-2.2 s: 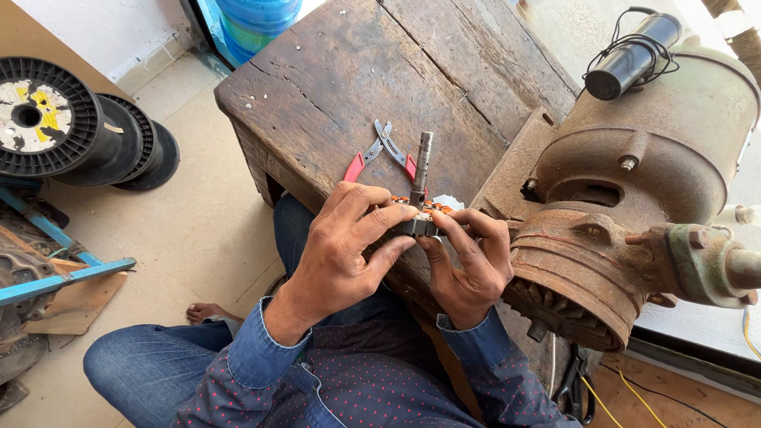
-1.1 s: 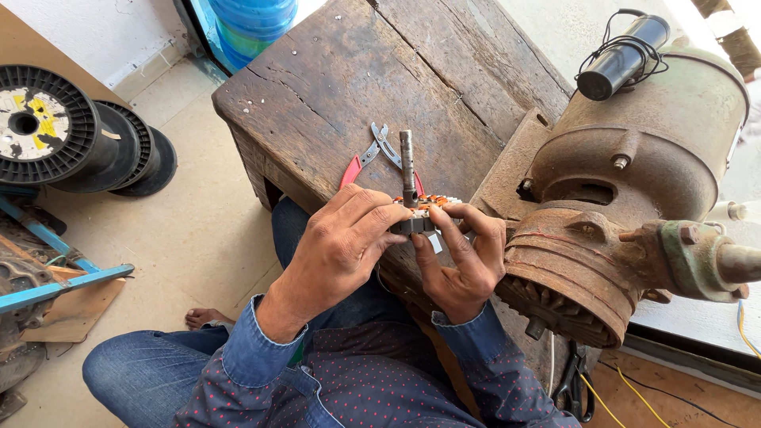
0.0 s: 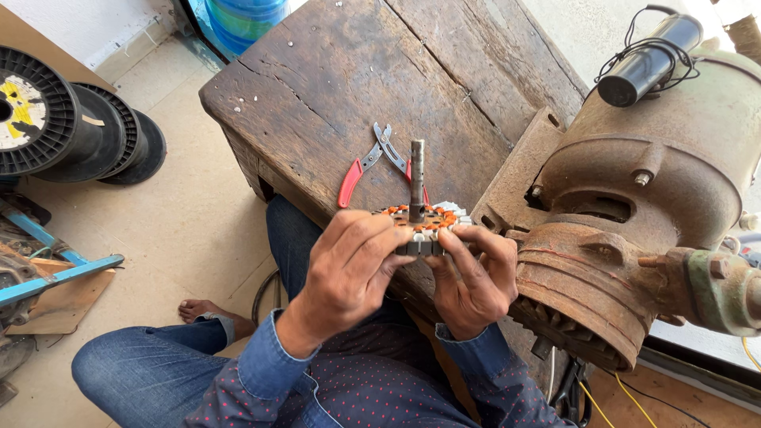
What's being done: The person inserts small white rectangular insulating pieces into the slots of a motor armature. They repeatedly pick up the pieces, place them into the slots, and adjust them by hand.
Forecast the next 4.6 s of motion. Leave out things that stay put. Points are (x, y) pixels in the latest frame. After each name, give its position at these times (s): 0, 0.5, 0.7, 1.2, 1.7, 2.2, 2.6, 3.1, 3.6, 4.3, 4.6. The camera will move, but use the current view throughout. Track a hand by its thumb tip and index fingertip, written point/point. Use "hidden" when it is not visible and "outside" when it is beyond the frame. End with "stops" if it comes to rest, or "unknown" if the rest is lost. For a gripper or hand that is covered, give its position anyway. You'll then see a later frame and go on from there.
motor armature with copper windings and steel shaft: (417, 229) (406, 206) (407, 198) (410, 198) (416, 192) (409, 170) (410, 195) (418, 200) (419, 205) (419, 205) (418, 189)
left hand: (406, 252)/(404, 229) (382, 220)/(395, 194) (390, 219)/(398, 184) (390, 218)/(417, 186) (400, 213)/(431, 177) (399, 191)/(409, 155) (400, 229)/(392, 180) (405, 235)/(408, 205) (402, 238)/(410, 211) (404, 234)/(409, 208) (407, 206)/(403, 179)
right hand: (425, 250)/(447, 229) (413, 215)/(430, 192) (418, 210)/(435, 181) (413, 216)/(438, 184) (423, 206)/(449, 176) (417, 184)/(447, 151) (420, 217)/(450, 186) (425, 227)/(455, 204) (427, 227)/(455, 215) (428, 224)/(457, 210) (424, 225)/(469, 199)

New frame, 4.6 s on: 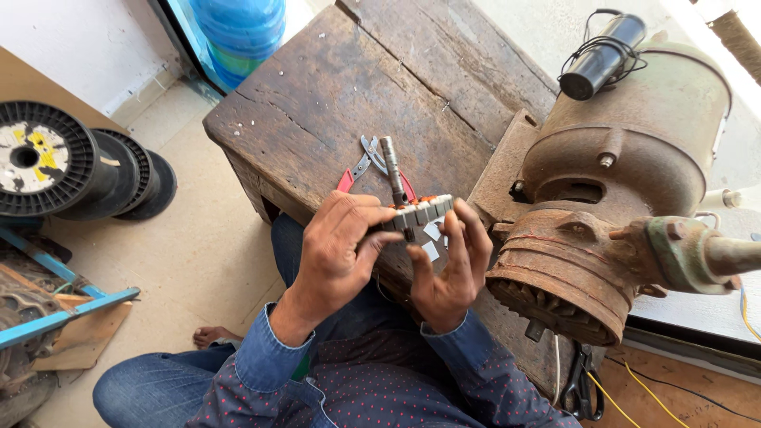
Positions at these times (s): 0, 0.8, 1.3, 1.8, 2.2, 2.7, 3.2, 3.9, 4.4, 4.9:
motor armature with copper windings and steel shaft: (405, 215) (395, 180) (392, 177) (383, 177) stops
small white rectangular insulating piece: hidden hidden (430, 218) (345, 287) (271, 317) (256, 341) (282, 344) (283, 365) (298, 344) (307, 324)
left hand: (395, 233)/(389, 211) (384, 179)/(368, 164) (376, 189)/(349, 147) (311, 317)/(302, 308) (267, 343)/(261, 341) (256, 362)/(244, 359) (285, 358)/(271, 361) (284, 377)/(271, 373) (291, 350)/(284, 351) (305, 330)/(301, 329)
right hand: (412, 249)/(449, 223) (424, 241)/(444, 211) (427, 220)/(437, 205) (355, 286)/(358, 276) (290, 313)/(286, 295) (274, 351)/(267, 341) (292, 345)/(296, 340) (295, 359)/(290, 353) (305, 353)/(305, 340) (319, 334)/(315, 320)

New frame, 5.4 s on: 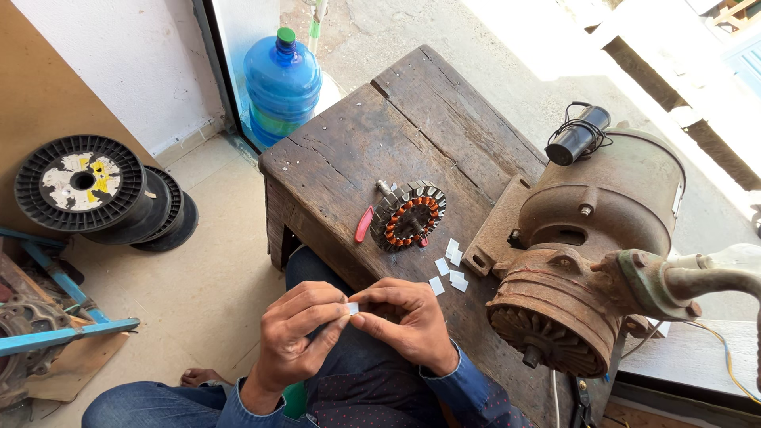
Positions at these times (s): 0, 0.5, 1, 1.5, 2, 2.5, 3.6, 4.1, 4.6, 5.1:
motor armature with copper windings and steel shaft: (409, 215) (409, 215) (409, 215) (409, 215) (409, 215) (409, 215) (406, 211) (420, 221) (424, 213) (422, 202)
small white rectangular insulating piece: (352, 309) (390, 280) (399, 274) (409, 225) (412, 233) (399, 210) (415, 247) (442, 240) (470, 211) (463, 206)
left hand: (349, 313)/(347, 308) (378, 226)/(369, 205) (395, 204)/(391, 193) (383, 212)/(380, 195) (360, 192)/(385, 170) (379, 213)/(378, 194) (395, 194)/(424, 185) (417, 202)/(412, 193) (430, 212)/(425, 195) (429, 200)/(424, 178)
right hand: (356, 323)/(353, 303) (389, 290)/(396, 269) (400, 281)/(408, 264) (408, 229)/(419, 222) (412, 236)/(420, 230) (397, 213)/(408, 207) (418, 254)/(421, 247) (443, 248)/(449, 238) (474, 224)/(475, 213) (460, 216)/(470, 208)

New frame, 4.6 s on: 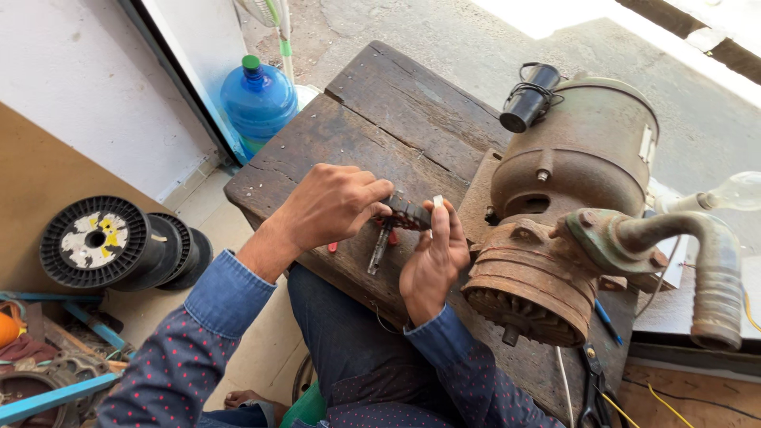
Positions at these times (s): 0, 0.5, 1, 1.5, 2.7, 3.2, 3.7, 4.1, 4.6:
motor armature with copper windings and steel shaft: (394, 212) (382, 203) (378, 200) (381, 202) (383, 201) (384, 204) stops
small white rectangular insulating piece: (438, 201) (421, 200) (386, 199) (393, 200) (399, 193) (400, 199) (400, 204) (401, 203) hidden
left hand: (387, 212)/(379, 196) (381, 201)/(372, 181) (375, 203)/(366, 183) (385, 208)/(372, 187) (384, 204)/(375, 183) (385, 207)/(376, 185) stops
right hand: (443, 213)/(444, 202) (419, 211)/(429, 199) (390, 208)/(392, 199) (393, 204)/(398, 197) (406, 199)/(408, 190) (402, 209)/(406, 198) (406, 210)/(409, 202) (404, 208)/(408, 204) (396, 214)/(400, 205)

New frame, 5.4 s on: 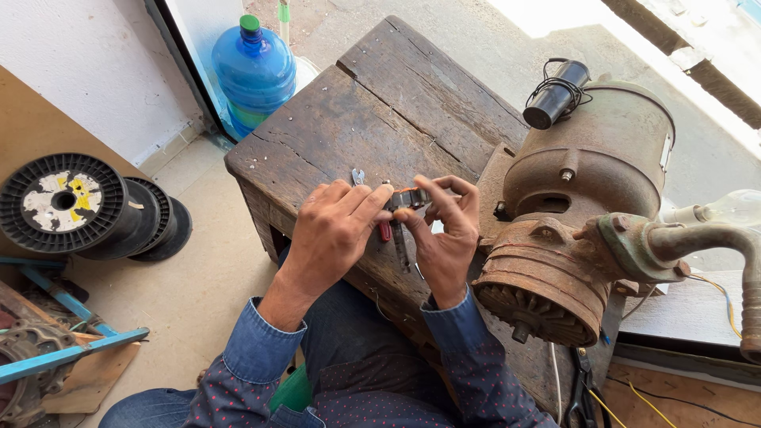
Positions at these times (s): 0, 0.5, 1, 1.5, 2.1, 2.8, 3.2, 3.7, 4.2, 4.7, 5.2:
motor armature with copper windings and steel shaft: (394, 202) (389, 214) (389, 219) (387, 225) (386, 228) (388, 230) (390, 227) (387, 226) stops
left hand: (387, 216)/(389, 185) (382, 228)/(383, 200) (386, 236)/(379, 208) (378, 240)/(379, 213) (378, 249)/(378, 224) (377, 251)/(380, 226) (380, 247)/(384, 226) (382, 249)/(382, 234) (381, 247)/(381, 229) (378, 250)/(378, 235) (383, 240)/(379, 222)
right hand: (396, 214)/(418, 179) (394, 226)/(411, 198) (396, 235)/(409, 206) (397, 239)/(412, 218) (393, 252)/(408, 235) (395, 253)/(411, 240) (394, 250)/(410, 237) (393, 250)/(408, 235) (396, 251)/(411, 234) (392, 249)/(407, 237) (398, 241)/(410, 224)

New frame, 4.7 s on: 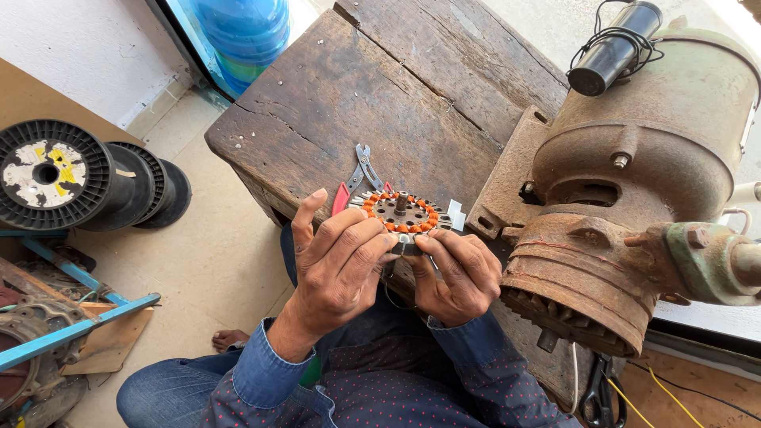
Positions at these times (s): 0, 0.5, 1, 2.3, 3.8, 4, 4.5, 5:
motor armature with copper windings and steel shaft: (400, 221) (400, 217) (405, 199) (399, 220) (384, 198) (376, 205) (367, 202) (383, 202)
left hand: (389, 249)/(390, 236) (395, 239)/(390, 221) (402, 210)/(402, 182) (388, 253)/(396, 244) (384, 220)/(360, 209) (354, 194)/(355, 181) (322, 173)/(368, 166) (341, 170)/(372, 158)
right hand: (405, 246)/(423, 236) (413, 237)/(428, 221) (419, 204)/(428, 178) (413, 252)/(422, 238) (429, 232)/(436, 219) (438, 204)/(435, 197) (424, 162)/(416, 158) (409, 235)/(419, 207)

